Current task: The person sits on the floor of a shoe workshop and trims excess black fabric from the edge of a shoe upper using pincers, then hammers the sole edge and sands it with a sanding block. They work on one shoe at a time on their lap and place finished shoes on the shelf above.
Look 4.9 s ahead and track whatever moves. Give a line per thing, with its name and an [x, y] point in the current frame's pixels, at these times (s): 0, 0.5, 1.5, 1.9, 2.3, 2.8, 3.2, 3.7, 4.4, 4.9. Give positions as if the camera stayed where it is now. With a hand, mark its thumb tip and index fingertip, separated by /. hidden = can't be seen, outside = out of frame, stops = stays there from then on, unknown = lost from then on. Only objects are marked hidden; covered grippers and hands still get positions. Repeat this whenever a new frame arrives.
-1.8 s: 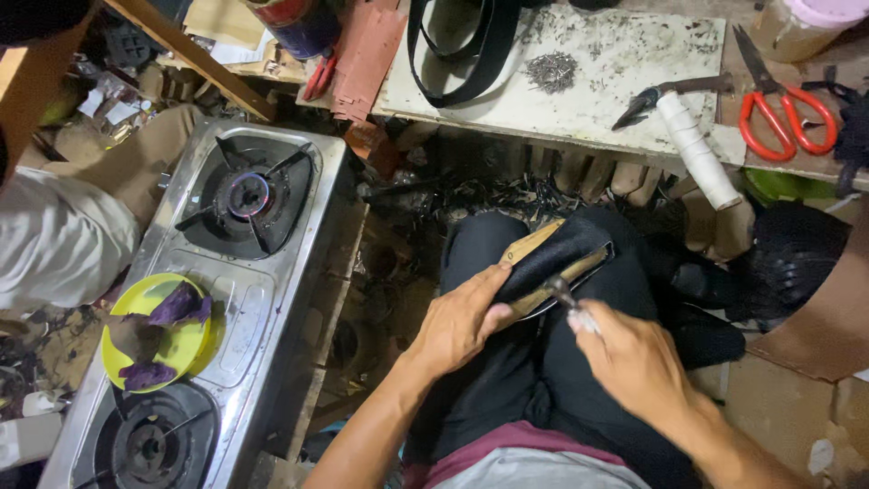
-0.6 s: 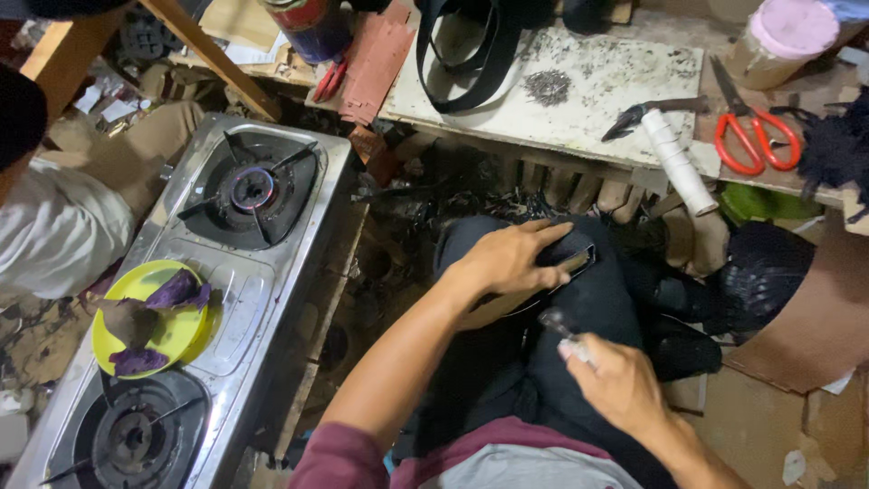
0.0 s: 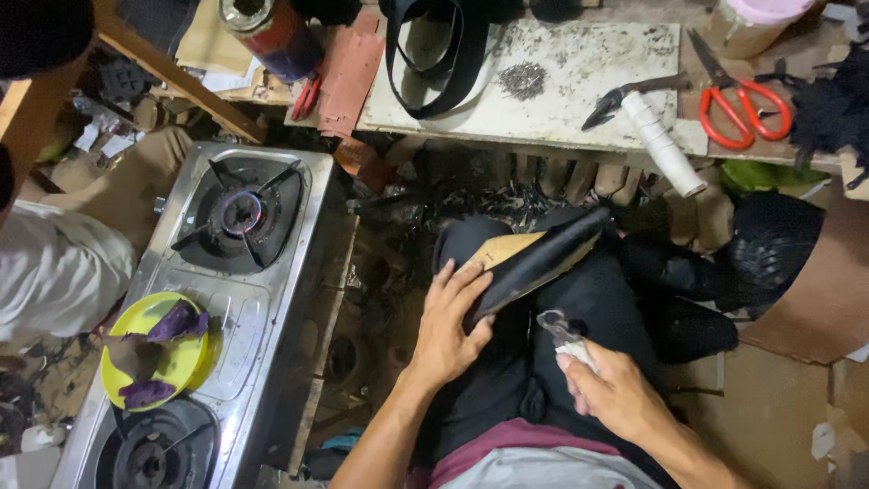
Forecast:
black shoe on a wooden last: [530, 266] [537, 255] [547, 252] [552, 251] [553, 249] [550, 255] [536, 250] [536, 266] [534, 268] [533, 274]
pincers with white-wrapped handles: [570, 346] [538, 317] [563, 320] [575, 297] [612, 298] [589, 292] [586, 272] [529, 352] [524, 337] [542, 352]
left hand: [488, 319]/[489, 269] [496, 305]/[502, 270] [517, 290]/[523, 247] [531, 277]/[534, 235] [536, 267]/[537, 216] [532, 275]/[537, 225] [497, 281]/[494, 242] [483, 314]/[480, 275] [477, 325]/[485, 307] [486, 331]/[480, 302]
right hand: [563, 360]/[564, 370] [544, 334]/[535, 294] [562, 325]/[554, 303] [588, 320]/[583, 275] [586, 296]/[601, 292] [577, 296]/[589, 294] [583, 279]/[595, 287] [534, 364]/[518, 357] [526, 350]/[518, 330] [535, 361]/[527, 343]

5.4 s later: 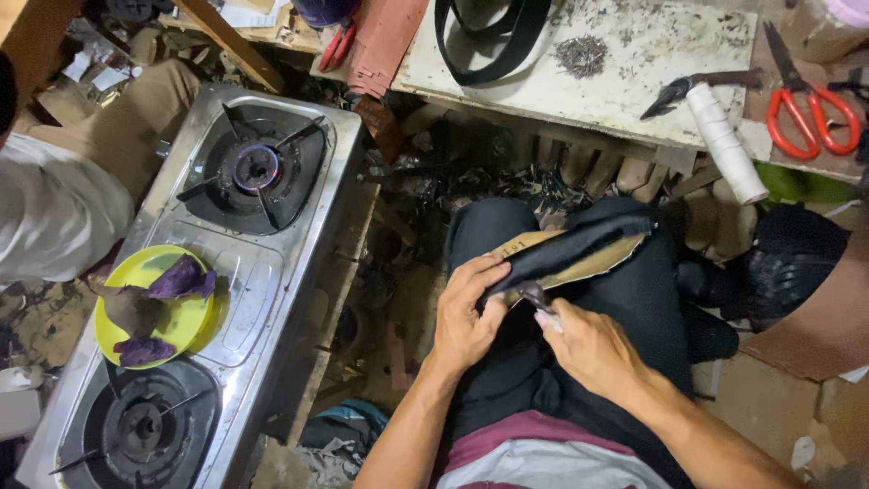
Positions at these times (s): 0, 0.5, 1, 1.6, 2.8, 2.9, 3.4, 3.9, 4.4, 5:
black shoe on a wooden last: [563, 255] [542, 285] [573, 352] [613, 385] [585, 355] [579, 352] [596, 364] [586, 372] [578, 377] [566, 363]
pincers with white-wrapped handles: [546, 314] [618, 318] [629, 363] [688, 400] [658, 123] [658, 134] [654, 366] [639, 359] [639, 372] [706, 399]
left hand: [495, 298]/[504, 267] [476, 286]/[488, 261] [557, 255]/[577, 265] [631, 293]/[642, 314] [589, 306]/[593, 263] [574, 289]/[587, 261] [594, 272]/[611, 292] [582, 278]/[595, 300] [587, 313]/[582, 309] [564, 282]/[565, 290]
right hand: [549, 324]/[559, 319] [609, 321]/[618, 332] [619, 366]/[609, 378] [683, 403]/[673, 406] [650, 130]/[657, 137] [657, 140]/[660, 154] [654, 374]/[642, 377] [628, 371]/[634, 384] [640, 381]/[641, 390] [649, 389]/[642, 363]

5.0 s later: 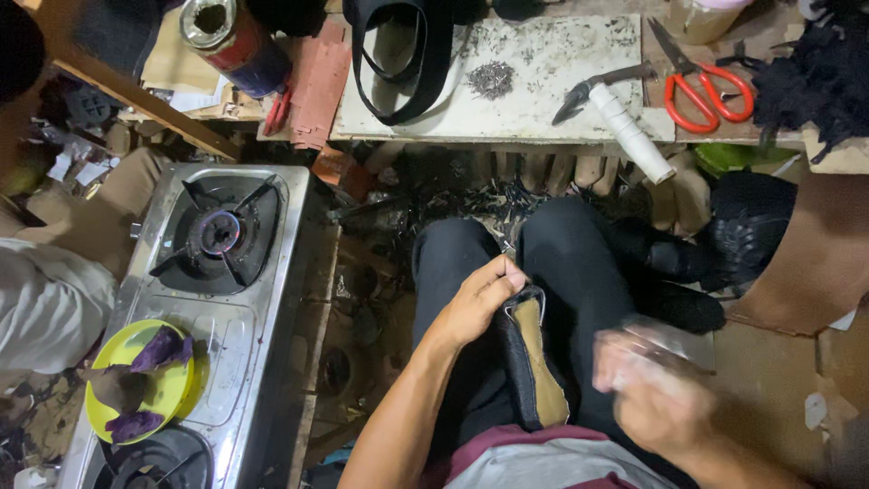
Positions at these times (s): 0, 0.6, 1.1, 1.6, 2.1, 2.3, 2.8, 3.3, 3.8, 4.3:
black shoe on a wooden last: [534, 357] [556, 346] [555, 348] [555, 349] [559, 354] [556, 351] [555, 353] [549, 354] [549, 357] [547, 362]
pincers with white-wrapped handles: [641, 364] [599, 310] [592, 332] [597, 312] [607, 317] [597, 323] [603, 325] [589, 331] [590, 330] [585, 346]
left hand: [517, 280]/[521, 288] [573, 318]/[562, 245] [562, 296]/[557, 251] [568, 311]/[568, 253] [575, 300]/[569, 251] [562, 302]/[569, 257] [555, 297]/[563, 259] [549, 295]/[557, 272] [544, 301]/[555, 278] [537, 305]/[543, 284]
right hand: [589, 365]/[583, 341] [632, 338]/[601, 284] [593, 343]/[590, 301] [610, 337]/[594, 280] [630, 345]/[610, 288] [597, 339]/[593, 285] [613, 349]/[600, 299] [587, 339]/[583, 294] [591, 347]/[582, 295] [583, 357]/[575, 316]

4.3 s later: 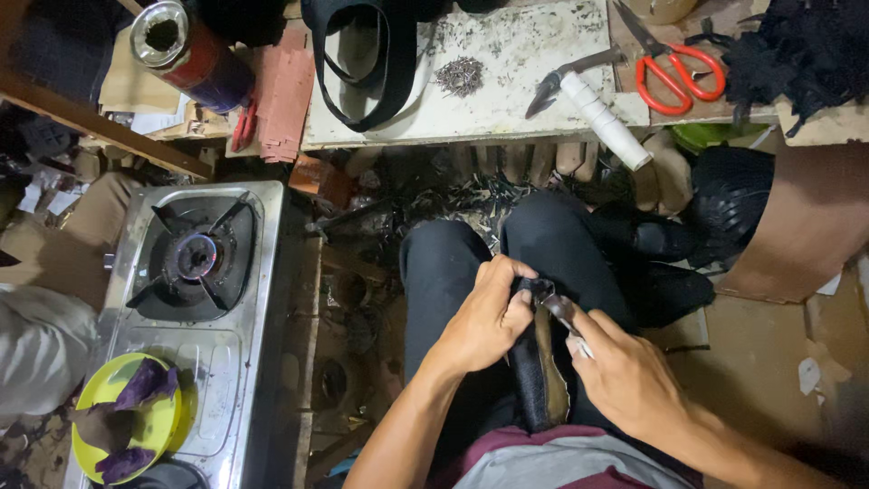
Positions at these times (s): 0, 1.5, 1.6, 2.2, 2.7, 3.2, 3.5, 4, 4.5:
black shoe on a wooden last: [538, 356] [532, 350] [532, 349] [527, 345] [497, 320] [464, 321] [471, 320] [450, 304] [470, 318]
pincers with white-wrapped handles: [574, 336] [558, 327] [560, 325] [556, 315] [531, 319] [513, 332] [531, 324] [505, 314] [511, 345]
left hand: [523, 299]/[528, 278] [489, 265]/[517, 270] [488, 262]/[516, 268] [487, 257]/[511, 264] [445, 263]/[472, 258] [439, 310]/[448, 284] [456, 313]/[459, 290] [426, 304]/[430, 270] [448, 336]/[447, 299]
right hand: [573, 347]/[563, 306] [547, 326]/[556, 322] [560, 336]/[570, 330] [549, 327]/[569, 324] [526, 324]/[533, 315] [535, 338]/[511, 346] [540, 330]/[534, 330] [526, 322]/[482, 274] [527, 348]/[498, 351]

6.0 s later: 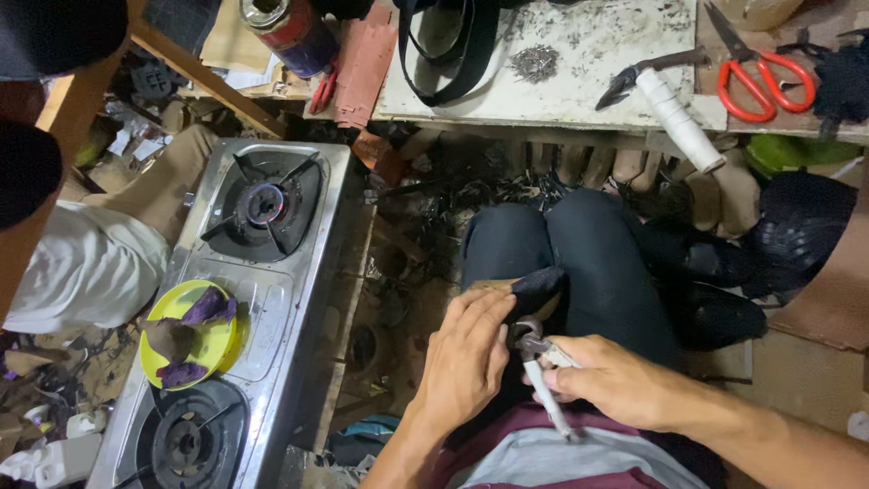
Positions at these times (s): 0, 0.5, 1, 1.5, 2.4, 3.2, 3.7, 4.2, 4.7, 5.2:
black shoe on a wooden last: [519, 302] [515, 302] [541, 256] [563, 245] [561, 243] [563, 242] [562, 245] [565, 244] [565, 249] [580, 254]
pincers with white-wrapped handles: [543, 367] [536, 357] [597, 406] [609, 383] stops
hammer with white-wrapped handle: [671, 110] [671, 110] [671, 110] [671, 110] [554, 289] [588, 312] [609, 343] [535, 302] [585, 321] [826, 364]
left hand: [499, 331]/[509, 298] [492, 326]/[504, 303] [471, 268]/[480, 242] [518, 293]/[501, 242] [519, 290]/[487, 238] [526, 289]/[490, 236] [522, 287]/[488, 239] [518, 284]/[490, 234] [519, 290]/[490, 238] [540, 299]/[540, 224]
right hand: [547, 376]/[541, 383] [530, 366]/[529, 351] [606, 405]/[587, 361] [641, 184]/[647, 155] [530, 309]/[530, 277] [561, 332]/[559, 291] [552, 324]/[557, 284] [534, 312]/[529, 271] [563, 335]/[562, 291] [738, 361]/[714, 332]

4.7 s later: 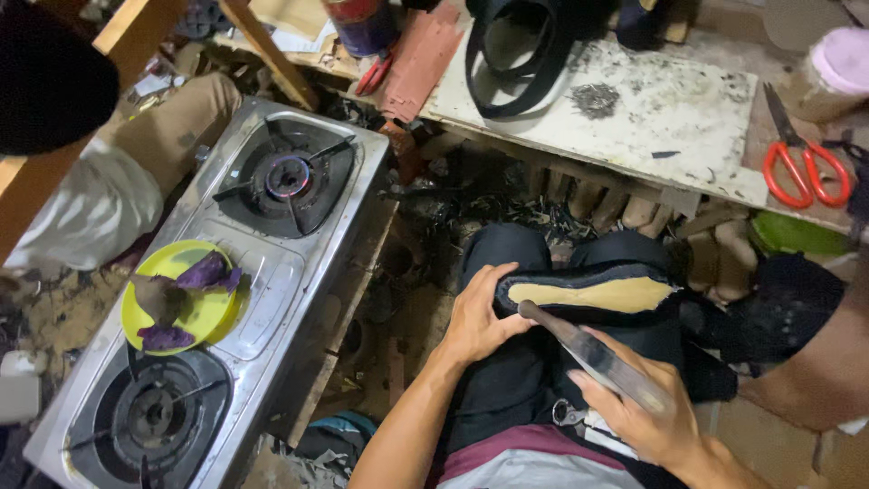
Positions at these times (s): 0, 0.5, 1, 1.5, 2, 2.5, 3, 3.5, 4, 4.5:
black shoe on a wooden last: [588, 293] [601, 301] [596, 310] [589, 311] [587, 298] [584, 299] [582, 271] [563, 262] [535, 250] [543, 257]
hammer with white-wrapped handle: [600, 369] [848, 465] [679, 352] [684, 348] [687, 337] [686, 367] [746, 391] [773, 458] [632, 406] [609, 438]
left hand: [535, 324]/[514, 267] [552, 337]/[568, 265] [550, 322]/[562, 273] [548, 333]/[561, 272] [545, 330]/[554, 271] [549, 336]/[549, 280] [574, 316]/[562, 254] [551, 279]/[579, 289] [506, 225]/[559, 243] [514, 239]/[573, 265]
right hand: [575, 378]/[583, 336] [761, 444]/[738, 411] [650, 361]/[662, 360] [659, 361]/[672, 349] [661, 356]/[671, 347] [654, 381]/[670, 359] [699, 401]/[718, 366] [794, 448]/[832, 422] [606, 438]/[615, 426] [593, 427]/[610, 408]

